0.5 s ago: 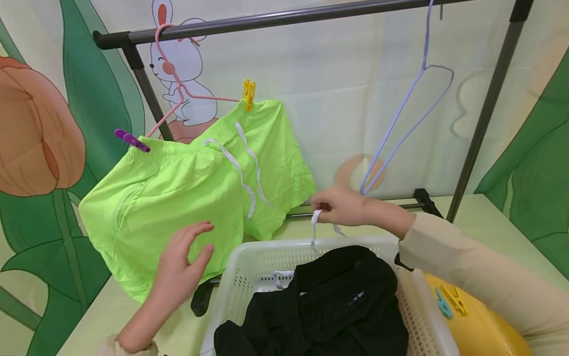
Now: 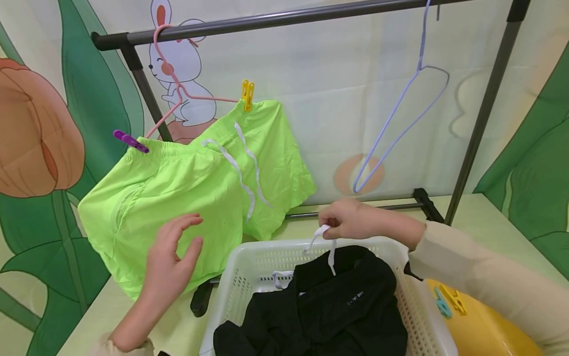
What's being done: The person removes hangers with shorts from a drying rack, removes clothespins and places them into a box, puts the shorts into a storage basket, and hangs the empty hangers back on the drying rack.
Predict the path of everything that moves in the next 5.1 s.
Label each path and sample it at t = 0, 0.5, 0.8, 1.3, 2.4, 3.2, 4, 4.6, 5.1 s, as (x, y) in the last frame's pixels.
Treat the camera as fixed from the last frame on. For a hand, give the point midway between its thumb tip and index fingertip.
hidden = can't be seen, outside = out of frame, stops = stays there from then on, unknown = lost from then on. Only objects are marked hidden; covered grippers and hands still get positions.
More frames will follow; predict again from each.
white string: (324, 230) (324, 244) (305, 287) stops
left hand: (204, 223) (194, 218) (184, 213) (154, 195) (132, 173) (129, 170) stops
right hand: (316, 230) (319, 241) (320, 242) (323, 244) (333, 248) (339, 240) (338, 244) (345, 247) (354, 251)

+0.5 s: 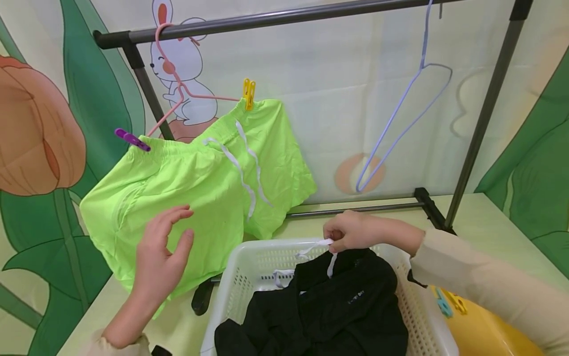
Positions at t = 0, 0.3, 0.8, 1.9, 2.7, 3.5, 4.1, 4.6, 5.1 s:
white string: (325, 243) (306, 285) stops
left hand: (196, 216) (186, 212) (156, 194) (134, 171) (131, 169) (132, 166) stops
right hand: (320, 240) (321, 241) (324, 244) (334, 247) (340, 239) (339, 243) (345, 246) (354, 250) (357, 250)

